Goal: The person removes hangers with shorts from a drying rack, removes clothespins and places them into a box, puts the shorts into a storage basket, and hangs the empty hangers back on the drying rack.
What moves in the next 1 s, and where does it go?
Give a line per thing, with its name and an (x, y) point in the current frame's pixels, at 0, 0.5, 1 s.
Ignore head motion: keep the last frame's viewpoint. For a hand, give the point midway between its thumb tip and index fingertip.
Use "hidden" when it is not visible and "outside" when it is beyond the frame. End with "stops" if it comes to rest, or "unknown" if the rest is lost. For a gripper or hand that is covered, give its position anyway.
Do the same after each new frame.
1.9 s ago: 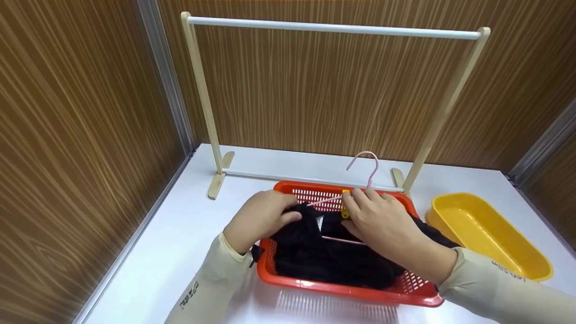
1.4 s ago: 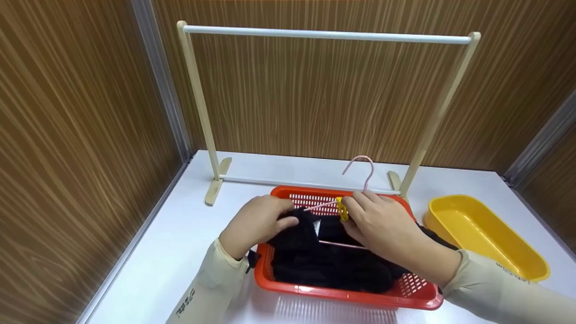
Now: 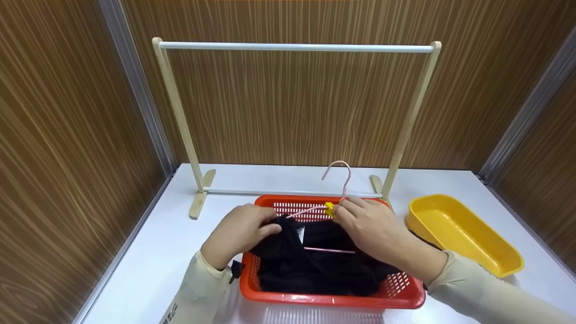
yellow clothespin: (331, 210) (359, 207) hidden
right hand: (339, 214) (371, 209) unknown

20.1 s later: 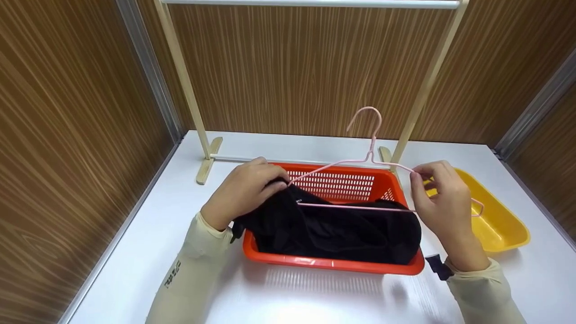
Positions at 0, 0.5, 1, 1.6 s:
pink wire hanger: (369, 184) (376, 182) (392, 173) (389, 168)
left hand: (293, 181) (289, 178) (282, 174) (278, 159)
right hand: (418, 173) (426, 170) (445, 166) (445, 163)

